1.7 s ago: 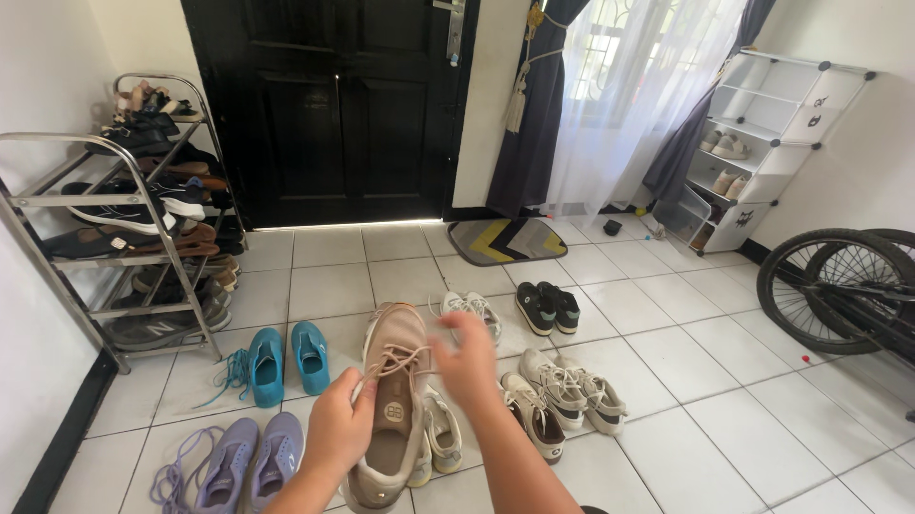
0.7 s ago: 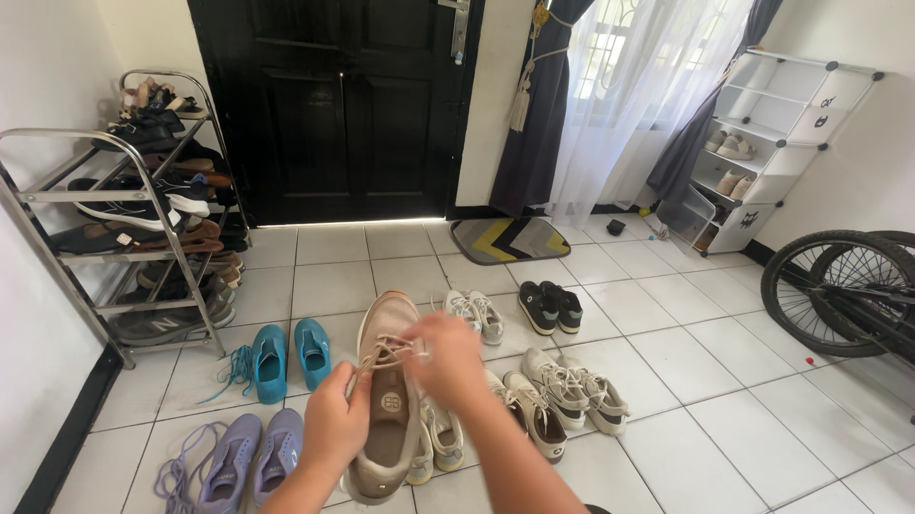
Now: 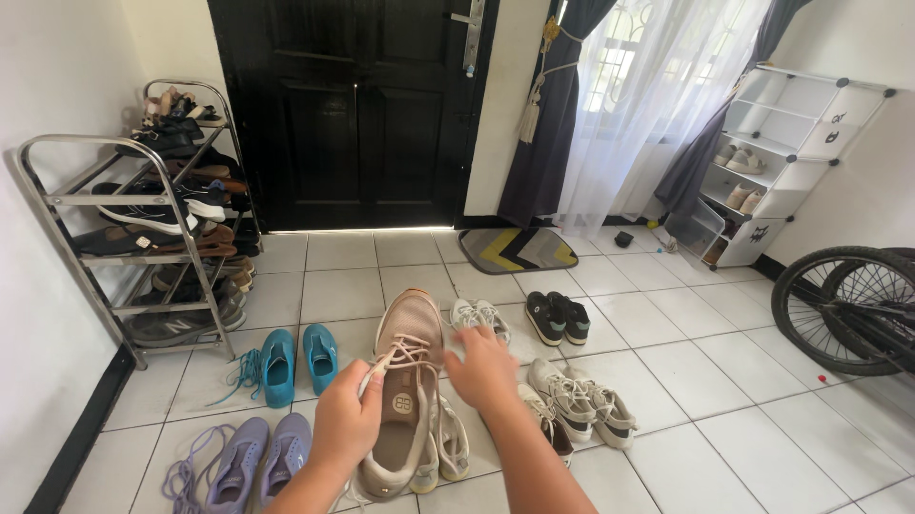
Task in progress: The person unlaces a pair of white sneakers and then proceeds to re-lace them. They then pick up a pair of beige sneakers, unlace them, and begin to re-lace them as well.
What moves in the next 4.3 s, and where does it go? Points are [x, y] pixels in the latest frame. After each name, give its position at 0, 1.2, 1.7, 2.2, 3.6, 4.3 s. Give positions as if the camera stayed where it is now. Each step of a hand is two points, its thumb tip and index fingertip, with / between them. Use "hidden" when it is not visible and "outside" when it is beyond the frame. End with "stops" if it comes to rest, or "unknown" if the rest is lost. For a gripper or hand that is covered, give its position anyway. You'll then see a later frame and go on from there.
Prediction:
beige sneaker: [402, 393] [382, 396] [389, 398] [390, 399] [405, 383] [405, 390]
beige shoelace: [406, 350] [383, 353] [391, 354] [396, 355] [389, 343] [407, 346]
left hand: [378, 372]/[371, 379] [365, 379]/[353, 383] [363, 393]/[366, 362] [396, 371]/[392, 367] [320, 353]/[319, 352] [403, 354]/[400, 353]
right hand: [445, 354]/[450, 347] [396, 388]/[407, 397] [406, 393]/[409, 398] [412, 391]/[414, 400] [430, 374]/[423, 382] [425, 378]/[420, 389]

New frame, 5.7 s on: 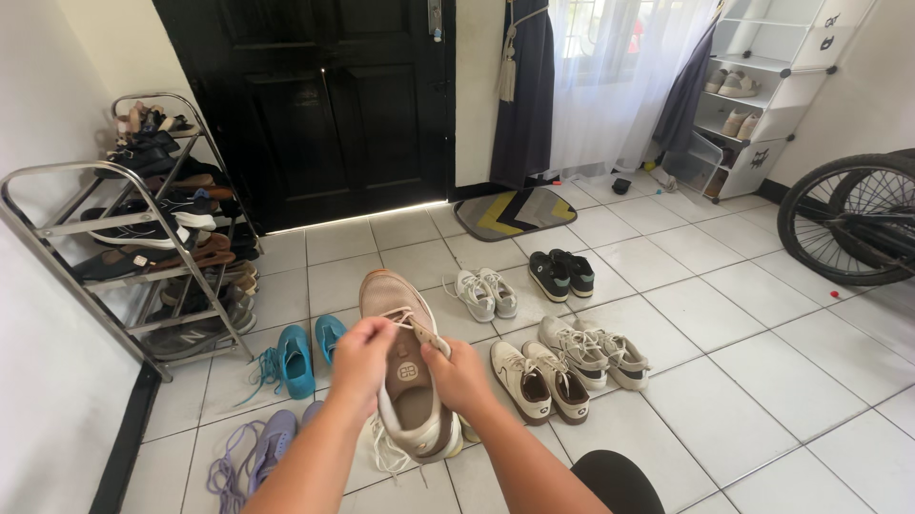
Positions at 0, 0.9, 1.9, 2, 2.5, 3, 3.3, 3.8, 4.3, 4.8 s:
beige sneaker: [406, 364] [412, 365] [403, 372] [404, 374] [411, 371] [413, 366] [398, 383] [400, 389] [396, 377] [392, 372]
beige shoelace: [399, 320] [409, 316] [395, 325] [399, 324] [404, 323] [404, 324] [387, 339] [379, 349] [390, 330] [394, 321]
left hand: [391, 325]/[396, 328] [409, 337]/[405, 334] [396, 348]/[390, 330] [404, 342]/[395, 335] [390, 337]/[396, 343] [395, 374]/[365, 356] [372, 376]/[371, 372] [369, 376]/[363, 371] [365, 361]/[366, 356] [356, 358]/[358, 355]
right hand: [426, 346]/[429, 361] [422, 349]/[427, 358] [417, 357]/[420, 359] [416, 357]/[421, 364] [427, 354]/[424, 363] [430, 354]/[424, 360] [417, 373]/[422, 363] [381, 355]/[388, 352] [412, 321]/[421, 313] [426, 297]/[430, 299]

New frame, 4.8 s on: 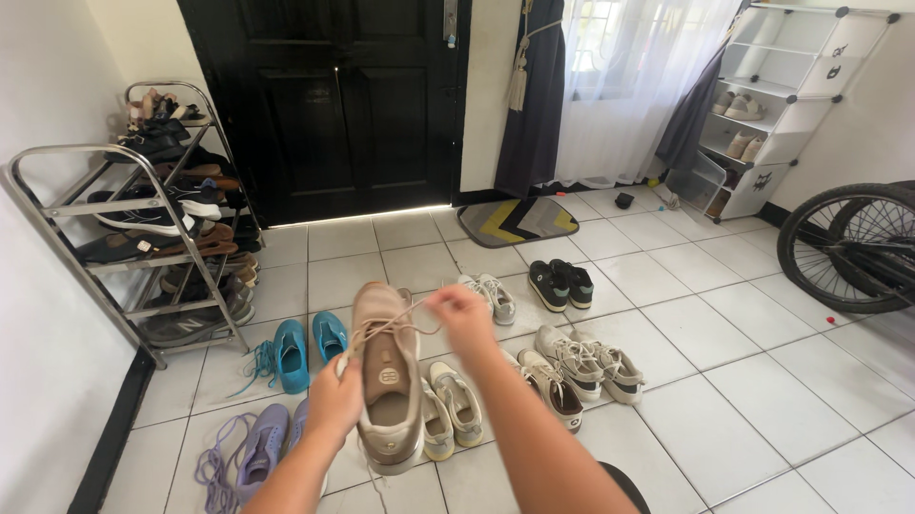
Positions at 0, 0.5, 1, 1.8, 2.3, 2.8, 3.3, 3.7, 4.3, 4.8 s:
beige shoelace: [393, 324] [392, 327] [406, 323] [393, 337] [379, 331] [374, 335] [392, 330] [405, 337] [387, 349] [395, 340]
left hand: [353, 360]/[354, 356] [366, 357]/[362, 351] [360, 357]/[361, 351] [377, 369]/[376, 363] [355, 359]/[351, 356] [359, 367]/[352, 358] [387, 357]/[376, 337] [393, 355]/[392, 339] [362, 352]/[369, 356] [393, 351]/[392, 350]
right hand: [427, 302]/[430, 304] [408, 334]/[411, 322] [469, 299]/[469, 300] [401, 344]/[401, 352] [422, 365]/[424, 371] [407, 373]/[433, 361] [412, 360]/[415, 369] [410, 373]/[409, 375] [430, 370]/[425, 374] [420, 371]/[425, 377]

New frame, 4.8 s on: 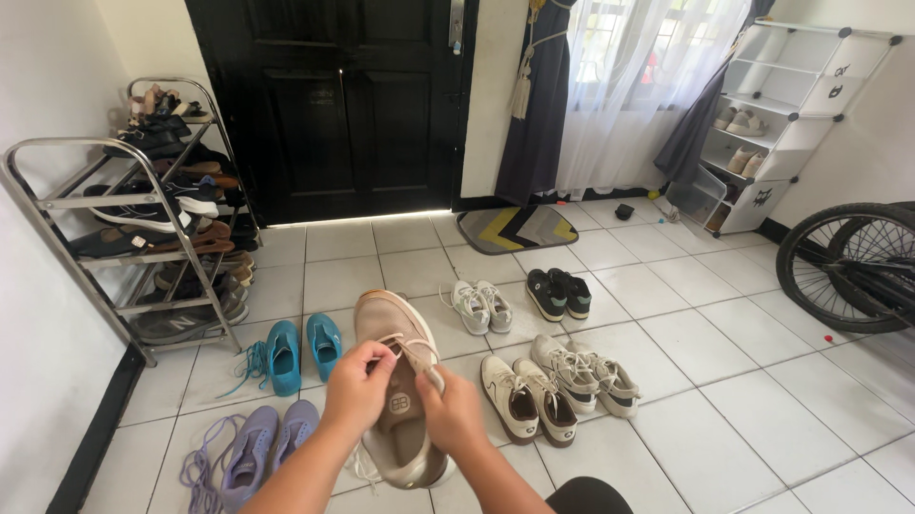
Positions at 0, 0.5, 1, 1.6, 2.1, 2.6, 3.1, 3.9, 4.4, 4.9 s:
beige sneaker: [400, 388] [412, 382] [410, 388] [414, 381] [414, 378] [432, 371] [417, 372] [415, 384] [403, 383] [422, 372]
beige shoelace: [396, 344] [400, 335] [415, 341] [392, 338] [418, 331] [389, 329] [418, 323] [397, 349] [399, 335] [411, 326]
left hand: [393, 355]/[392, 354] [366, 338]/[362, 325] [403, 351]/[403, 348] [334, 347]/[340, 340] [411, 349]/[408, 345] [297, 336]/[295, 333] [420, 344]/[417, 341] [377, 365]/[375, 380] [398, 346]/[400, 342] [402, 353]/[404, 353]
right hand: [420, 377]/[424, 382] [437, 367]/[433, 377] [428, 371]/[428, 376] [440, 362]/[435, 367] [431, 362]/[432, 371] [461, 353]/[455, 354] [438, 358]/[437, 369] [446, 360]/[442, 361] [415, 377]/[420, 380] [448, 354]/[445, 362]

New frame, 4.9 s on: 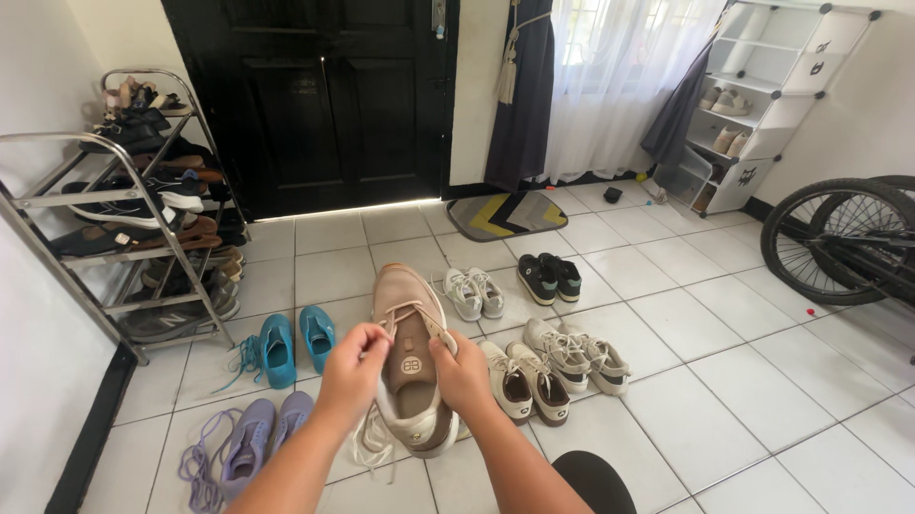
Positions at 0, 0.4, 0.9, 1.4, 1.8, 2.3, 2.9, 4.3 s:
beige sneaker: [410, 360] [416, 356] [395, 368] [393, 379] [399, 394] [388, 385] [390, 383] [381, 379]
beige shoelace: [397, 314] [407, 315] [392, 324] [393, 337] [396, 349] [405, 338] [393, 337] [401, 332]
left hand: [389, 341]/[391, 341] [398, 353]/[391, 332] [374, 352]/[366, 354] [363, 355]/[359, 351] [380, 368]/[378, 366] [356, 362]/[353, 361] [357, 361]/[354, 355] [352, 368]/[351, 369]
right hand: [435, 341]/[433, 349] [440, 344]/[433, 350] [413, 357]/[423, 328] [404, 344]/[422, 339] [408, 360]/[425, 358] [476, 324]/[468, 325] [420, 331]/[421, 331] [460, 323]/[468, 320]

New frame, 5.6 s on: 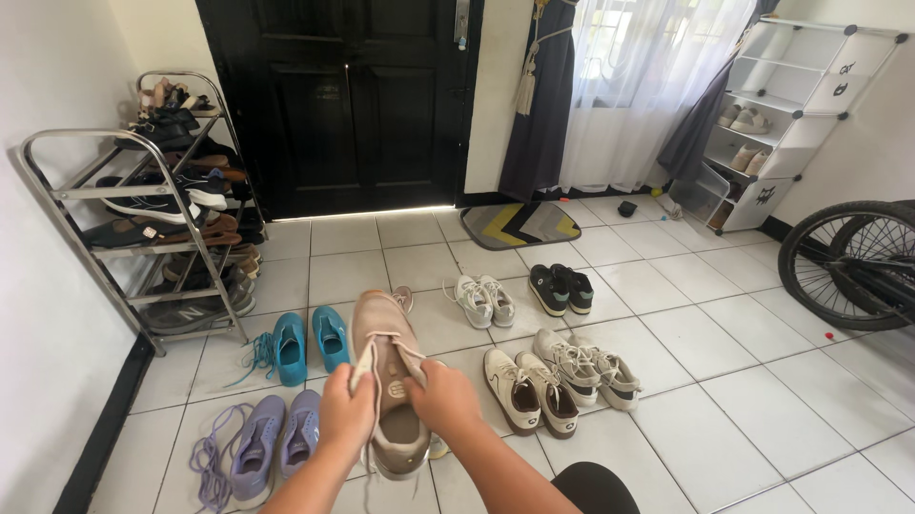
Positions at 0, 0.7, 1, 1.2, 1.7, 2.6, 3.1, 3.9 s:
beige sneaker: [390, 384] [401, 402] [407, 396] [413, 395] [436, 386] [427, 394] [448, 402] [440, 392]
beige shoelace: [379, 343] [383, 360] [377, 353] [369, 345] [413, 351] [402, 358] [379, 350] [413, 359]
left hand: [369, 372]/[362, 378] [383, 356]/[380, 353] [357, 338]/[361, 339] [314, 324]/[318, 322] [328, 366]/[308, 330] [386, 375]/[381, 364] [295, 336]/[308, 333] [394, 376]/[393, 368]
right hand: [404, 380]/[422, 379] [423, 384]/[434, 387] [434, 380]/[439, 377] [448, 377]/[456, 377] [460, 376]/[470, 374] [445, 385]/[450, 375] [474, 386]/[481, 378] [461, 381]/[465, 375]

